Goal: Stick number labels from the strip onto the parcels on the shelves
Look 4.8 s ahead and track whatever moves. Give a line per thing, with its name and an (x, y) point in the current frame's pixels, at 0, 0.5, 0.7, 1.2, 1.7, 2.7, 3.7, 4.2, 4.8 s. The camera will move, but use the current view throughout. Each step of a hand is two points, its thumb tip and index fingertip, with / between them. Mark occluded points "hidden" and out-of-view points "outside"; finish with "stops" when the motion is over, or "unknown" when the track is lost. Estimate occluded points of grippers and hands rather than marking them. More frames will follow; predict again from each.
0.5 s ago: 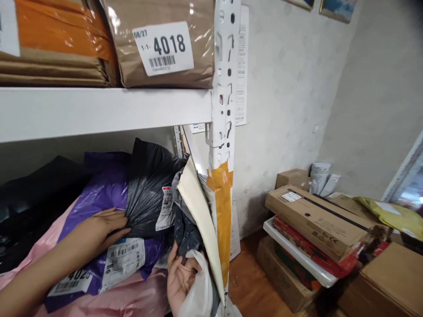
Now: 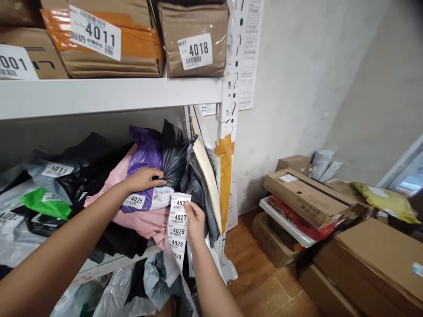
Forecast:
strip of number labels: (176, 233) (157, 228) (161, 229) (158, 226) (160, 221) (172, 251) (160, 217) (166, 221) (175, 262)
black plastic mailer bag: (173, 157) (172, 156) (172, 152) (172, 152) (172, 152) (173, 156) (165, 151) stops
dark gray plastic mailer bag: (195, 195) (195, 195) (195, 195) (195, 195) (195, 195) (195, 195) (195, 195) (195, 195) (191, 206)
left hand: (168, 182)/(155, 183) (167, 181)/(156, 182) (165, 185)/(156, 186) (174, 174)/(161, 182) (175, 177)/(168, 177) (175, 188)/(174, 167) (175, 178)/(178, 185) (177, 182)/(179, 183) (179, 190)/(184, 176)
right hand: (186, 201)/(180, 204) (164, 193)/(162, 190) (170, 187)/(169, 185) (175, 180)/(168, 185) unknown

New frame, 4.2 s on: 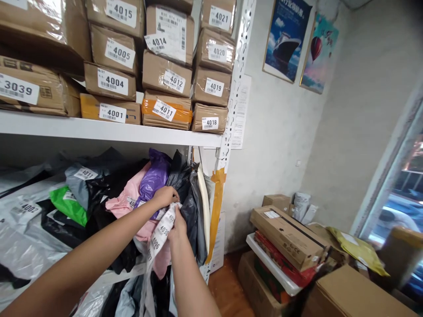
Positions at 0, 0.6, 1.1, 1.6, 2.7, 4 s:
strip of number labels: (161, 236) (166, 275) (193, 264) (177, 232) (184, 253) (179, 236)
dark gray plastic mailer bag: (190, 216) (188, 221) (190, 213) (190, 198) (191, 218) (186, 214)
left hand: (177, 200)/(178, 201) (177, 208)/(183, 196) (187, 192)/(187, 187) (186, 202)/(190, 203) (190, 201)/(190, 190) (192, 183)/(193, 183)
right hand: (173, 203)/(169, 208) (168, 232)/(164, 231) (197, 238)/(195, 230) (187, 210)/(186, 211) (191, 227)/(185, 233) unknown

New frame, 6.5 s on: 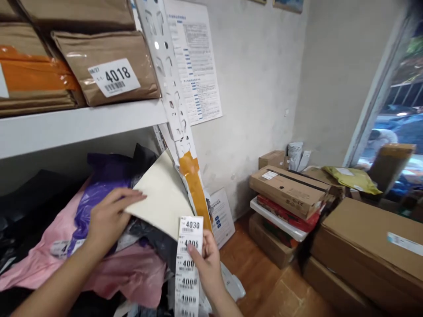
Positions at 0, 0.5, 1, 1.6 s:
strip of number labels: (188, 266) (180, 281) (153, 253) (156, 252)
cream padded envelope: (162, 195) (163, 193) (164, 184) (169, 187)
left hand: (128, 208)/(143, 203) (150, 181)/(158, 176) (161, 186)/(156, 188) (160, 189)/(158, 189)
right hand: (188, 250)/(191, 241) (182, 247)/(185, 226) (151, 194)/(154, 197) (153, 195)/(153, 202)

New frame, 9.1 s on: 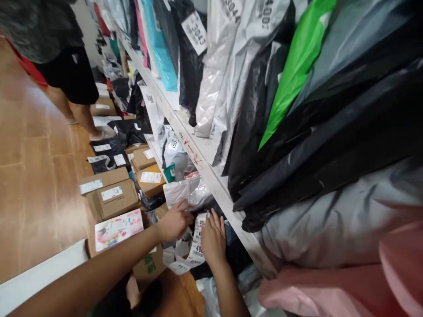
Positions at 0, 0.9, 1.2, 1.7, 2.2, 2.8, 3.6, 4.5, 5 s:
strip of number labels: (196, 242) (197, 243) (197, 241) (198, 241) (198, 241) (199, 240) (172, 220) (163, 194) (160, 197)
shiny white plastic parcel: (185, 191) (175, 186) (175, 184) (175, 184) (175, 183) (182, 183) (192, 185) stops
left hand: (190, 221)/(197, 220) (184, 203)/(196, 195) (182, 203)/(196, 194) (183, 203)/(197, 195) (183, 201)/(196, 193) (199, 199)/(198, 201) (190, 209)/(175, 209) (178, 178)/(180, 179) (179, 180)/(179, 182)
right hand: (206, 222)/(203, 215) (206, 225)/(204, 217) (206, 226)/(204, 218) (206, 226)/(203, 217) (206, 226)/(204, 217) (209, 228)/(202, 219) (186, 215)/(184, 210) unknown

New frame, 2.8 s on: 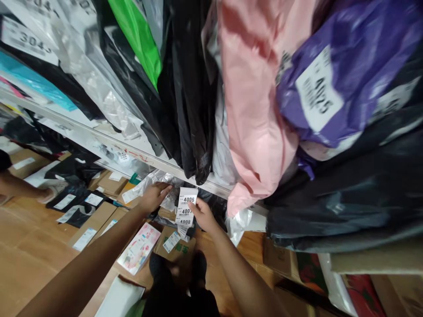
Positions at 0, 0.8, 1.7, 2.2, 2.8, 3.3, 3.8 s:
strip of number labels: (186, 212) (156, 215) (144, 202) (144, 206) (142, 243) (160, 214) (158, 203)
shiny white plastic parcel: (151, 185) (155, 182) (155, 182) (155, 182) (160, 188) (147, 182) (147, 183)
left hand: (171, 187)/(175, 188) (162, 200)/(153, 207) (148, 183)/(151, 182) (151, 183)/(153, 184) (157, 187)/(159, 180) (164, 184)/(173, 187) (173, 185)/(175, 185)
right hand: (187, 201)/(182, 198) (164, 205)/(164, 202) unknown

